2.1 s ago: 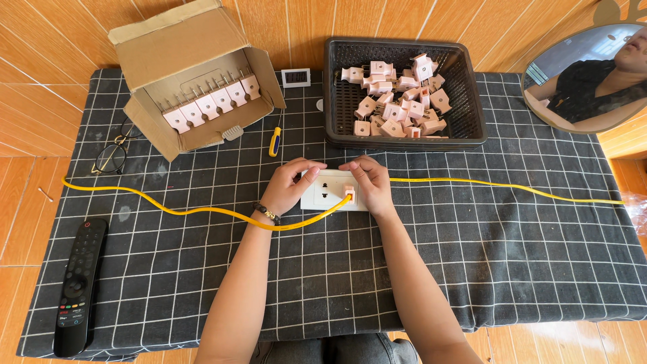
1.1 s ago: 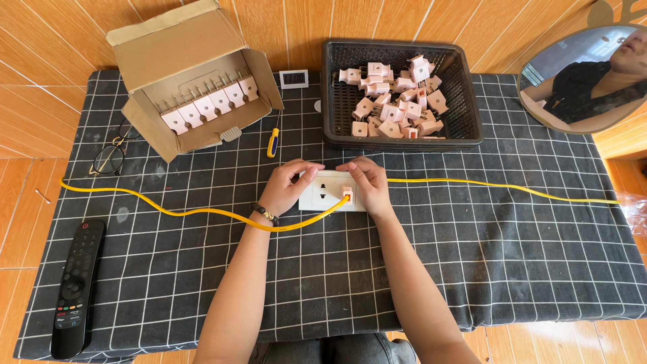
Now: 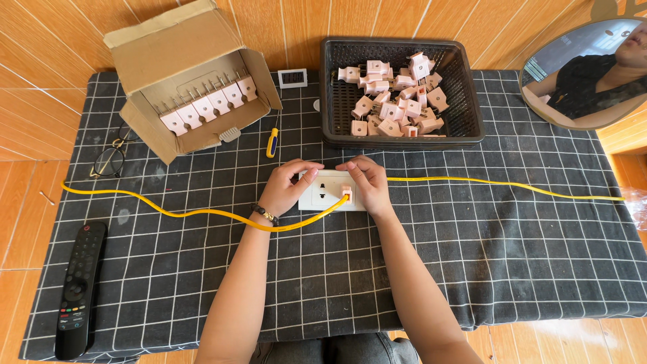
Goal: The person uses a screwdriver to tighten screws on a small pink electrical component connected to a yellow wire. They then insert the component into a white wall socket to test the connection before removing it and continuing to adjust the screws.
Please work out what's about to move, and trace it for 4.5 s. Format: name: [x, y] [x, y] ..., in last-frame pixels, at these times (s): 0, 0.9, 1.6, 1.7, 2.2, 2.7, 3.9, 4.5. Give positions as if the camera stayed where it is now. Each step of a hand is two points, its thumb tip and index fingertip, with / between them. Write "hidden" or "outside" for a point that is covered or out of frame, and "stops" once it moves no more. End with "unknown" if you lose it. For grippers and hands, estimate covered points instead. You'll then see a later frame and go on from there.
pink plug with yellow wire: [347, 192] [347, 192] [347, 192] [347, 192] [348, 192] [314, 157] [361, 182] [343, 180]
white socket box with yellow cord: [332, 190] [332, 191] [331, 190] [332, 190] [334, 192] [410, 210] [502, 208] [502, 208]
left hand: [317, 168]/[325, 165] [315, 176]/[314, 148] [317, 171]/[322, 165] [315, 174]/[319, 159] [349, 199]/[349, 190] [316, 167]/[304, 153] [371, 227]/[370, 233] [276, 162]/[276, 141]
right hand: [350, 161]/[337, 168] [349, 163]/[338, 169] [347, 164]/[338, 169] [347, 164]/[338, 167] [346, 169]/[338, 162] [443, 195]/[438, 187] [367, 169]/[362, 179] [331, 189]/[346, 156]

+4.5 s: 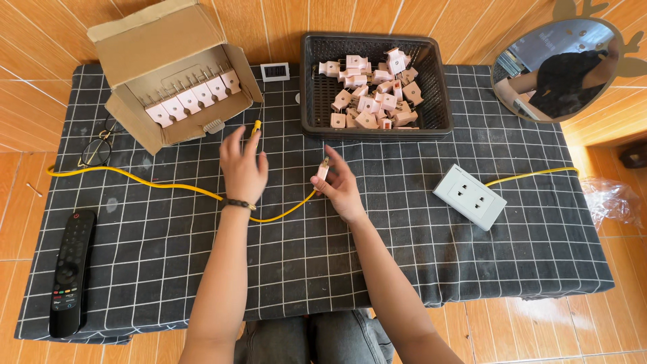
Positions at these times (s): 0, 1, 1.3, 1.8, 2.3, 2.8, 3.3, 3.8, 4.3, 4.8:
yellow and blue screwdriver: [257, 128] [277, 155] [290, 171] [282, 184] [284, 184] [280, 178] stops
left hand: [260, 153]/[259, 133] [280, 155]/[278, 147] [292, 175]/[294, 165] [280, 189]/[286, 185] [283, 191]/[288, 184] [276, 182]/[284, 176] [277, 181]/[284, 177] [278, 182]/[286, 173] [276, 178]/[280, 175] [277, 173]/[279, 170]
right hand: [311, 179]/[325, 148] [332, 167]/[329, 149] [329, 174]/[325, 154] [327, 180]/[321, 156] [330, 177]/[323, 155] [333, 181]/[333, 157] [332, 181]/[334, 158] [331, 181]/[334, 158] [332, 179]/[336, 156] [326, 184]/[329, 160]

